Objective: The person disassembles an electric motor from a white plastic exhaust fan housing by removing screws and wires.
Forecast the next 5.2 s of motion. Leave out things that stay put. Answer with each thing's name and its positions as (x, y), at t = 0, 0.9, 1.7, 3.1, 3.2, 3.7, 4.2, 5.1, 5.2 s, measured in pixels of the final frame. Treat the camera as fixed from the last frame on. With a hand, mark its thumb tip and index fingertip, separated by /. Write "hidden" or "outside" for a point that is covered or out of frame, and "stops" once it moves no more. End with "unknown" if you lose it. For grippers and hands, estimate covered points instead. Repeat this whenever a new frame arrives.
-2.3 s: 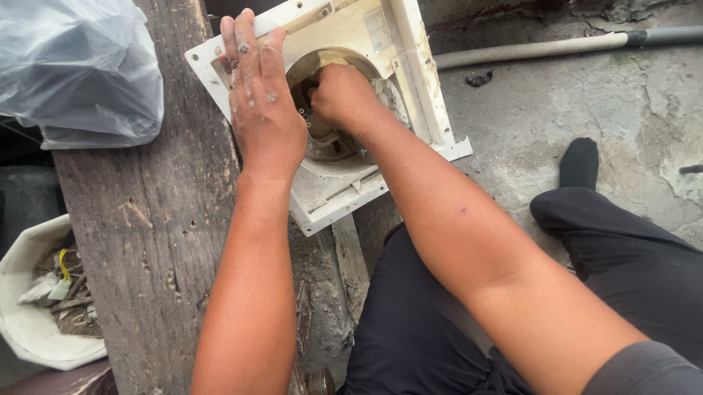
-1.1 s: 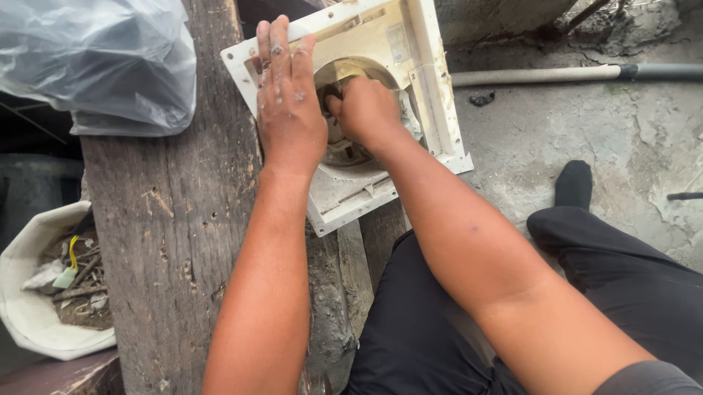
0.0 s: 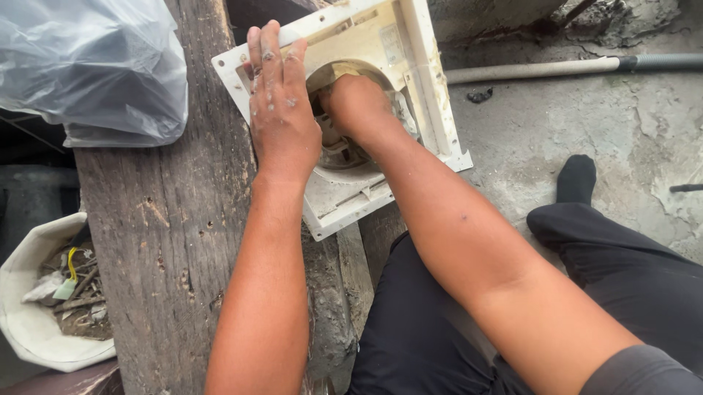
white plastic exhaust fan housing: (346, 108) (334, 116) stops
small black-handled brush: (320, 97) hidden hidden (334, 94) (337, 99) (339, 87) (313, 106) (314, 97) (341, 83)
left hand: (292, 93)/(296, 42) (294, 82)/(287, 39) (295, 80)/(289, 41) (291, 90)/(287, 38) (293, 92)/(289, 41) (284, 86)/(285, 43) (271, 89)/(285, 58) (268, 89)/(282, 57) (268, 81)/(279, 54)
right hand: (325, 99)/(340, 106) (342, 96)/(351, 100) (353, 96)/(363, 94) (328, 102)/(338, 101) (334, 113)/(338, 111) (334, 103)/(344, 103) (316, 115)/(307, 100) (334, 116)/(323, 110) (343, 102)/(345, 102)

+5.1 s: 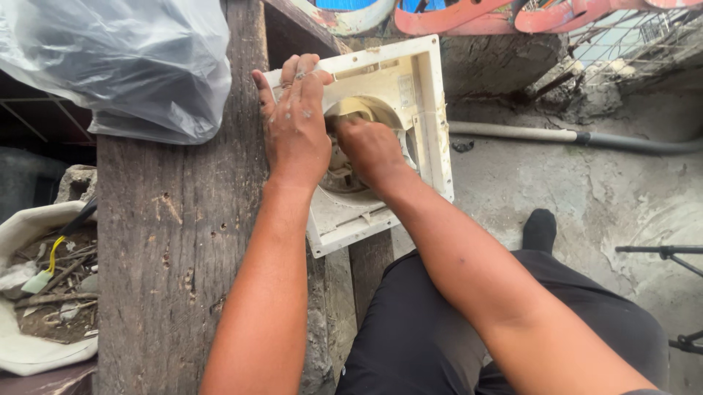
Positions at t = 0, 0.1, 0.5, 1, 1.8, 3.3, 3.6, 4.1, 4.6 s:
small black-handled brush: (333, 123) (357, 115) (362, 113) (348, 114) hidden (338, 172) (334, 166) (329, 155) (331, 143)
right hand: (348, 142)/(339, 136) (357, 131)/(358, 131) (368, 133)/(375, 133) (349, 132)/(351, 129) (369, 138)/(369, 140) (344, 188)/(353, 184) (321, 164)/(333, 161) (327, 178)/(333, 172) (331, 185)/(339, 180)

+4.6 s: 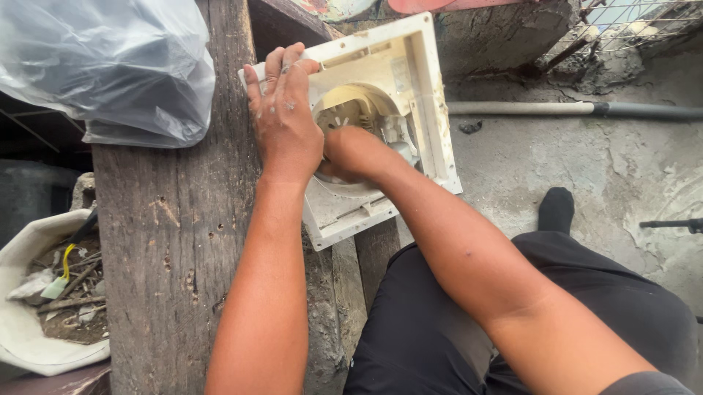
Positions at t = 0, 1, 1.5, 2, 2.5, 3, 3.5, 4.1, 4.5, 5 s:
white plastic exhaust fan housing: (354, 128) (345, 129) (345, 131) (347, 126) (334, 127) (346, 127) stops
small black-handled brush: (329, 131) (331, 102) (353, 114) (392, 113) (418, 167) (443, 154) (446, 154) (410, 145) (401, 154) (390, 161)
round silver electric motor: (402, 153) (402, 153) (402, 153) (402, 153) (381, 162) (368, 158) (367, 150) (376, 150) stops
left hand: (295, 105)/(313, 72) (289, 101)/(306, 67) (290, 100)/(306, 65) (298, 101)/(313, 58) (392, 188)/(382, 147) (361, 145)/(360, 126) (359, 128)/(355, 115) (363, 130)/(363, 116) (365, 128)/(363, 125) (374, 134)/(370, 128)
right hand: (332, 174)/(340, 168) (328, 109)/(342, 111) (354, 138)/(365, 129) (388, 123)/(409, 115) (421, 170)/(429, 160) (437, 158)/(446, 163) (439, 160)/(449, 163) (409, 155)/(414, 138) (404, 162)/(405, 144) (391, 167)/(387, 149)

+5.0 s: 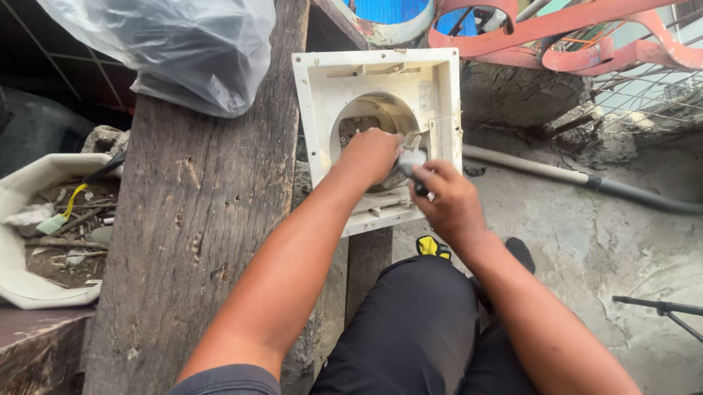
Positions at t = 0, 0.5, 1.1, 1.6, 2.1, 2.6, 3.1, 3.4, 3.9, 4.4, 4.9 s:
small black-handled brush: (415, 176) (401, 187) (429, 151) (438, 150) (403, 175) (401, 160) (441, 151) (439, 149) (439, 149) (427, 156) (416, 156)
round silver electric motor: (400, 165) (409, 168) (413, 165) (416, 165) (393, 164) (383, 166) (395, 166) (407, 159) (415, 166) (419, 162) (413, 167)
left hand: (401, 151)/(397, 146) (392, 152)/(402, 142) (394, 158)/(395, 151) (392, 158)/(392, 152) (380, 149)/(391, 149) (378, 151)/(391, 151) (374, 152)/(395, 150) (395, 170)/(405, 137) (406, 136)/(414, 130) (390, 182)/(390, 152) (379, 171)/(386, 149)
right hand: (415, 181)/(416, 164) (399, 190)/(402, 183) (421, 154)/(433, 156) (431, 149)/(445, 155) (399, 201)/(391, 177) (419, 174)/(400, 162) (438, 160)/(436, 149) (453, 143)/(454, 138) (449, 147)/(453, 140) (441, 165)/(431, 156) (431, 163)/(431, 153)

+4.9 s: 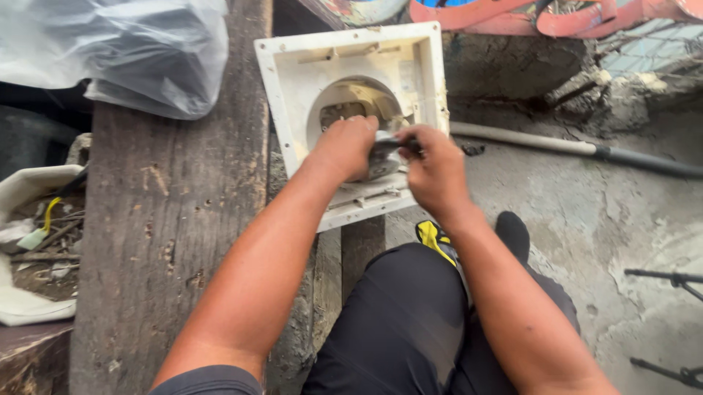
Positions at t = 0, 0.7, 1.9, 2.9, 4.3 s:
small black-handled brush: (395, 143) (393, 141) (386, 132) (391, 137) (395, 132)
left hand: (362, 160)/(368, 137) (352, 159)/(365, 139) (360, 163)/(364, 73) (357, 148)/(374, 95) (347, 152)/(364, 126)
right hand: (412, 149)/(410, 138) (405, 140)/(411, 127) (403, 134)/(397, 126) (404, 145)/(396, 146) (405, 134)/(404, 125)

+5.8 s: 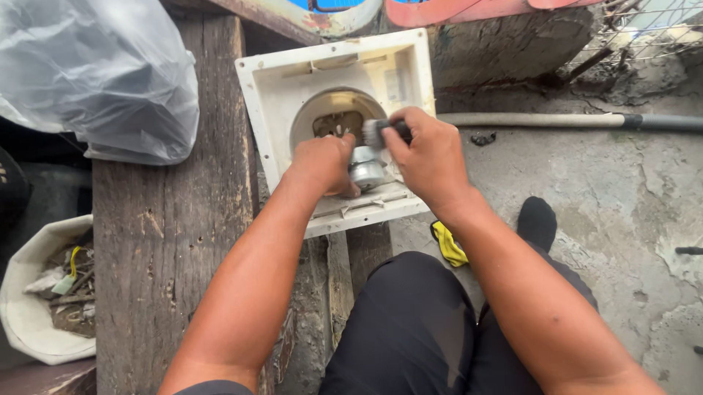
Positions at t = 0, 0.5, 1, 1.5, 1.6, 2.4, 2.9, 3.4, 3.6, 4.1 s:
small black-handled brush: (386, 132) (376, 151) (389, 150) (383, 136) (379, 156) (382, 156) (373, 150) (388, 142) (379, 153) (379, 158)
round silver electric motor: (366, 168) (369, 169) (365, 158) (360, 163) (359, 161) (359, 174) (361, 174) (362, 155) stops
left hand: (355, 196)/(344, 151) (355, 191)/(343, 149) (362, 177)/(332, 139) (352, 187)/(335, 134) (347, 187)/(336, 135) (339, 187)/(352, 141) (338, 184)/(351, 151) (356, 163)/(345, 135) (354, 144)/(340, 122) (335, 144)/(339, 134)
right hand: (390, 129)/(395, 121) (382, 147)/(388, 138) (393, 153)/(396, 146) (395, 148)/(394, 147) (393, 152)/(388, 147) (395, 156)/(383, 153) (383, 148)/(375, 140) (397, 148)/(393, 146) (383, 150)/(381, 148) (389, 163)/(385, 159)

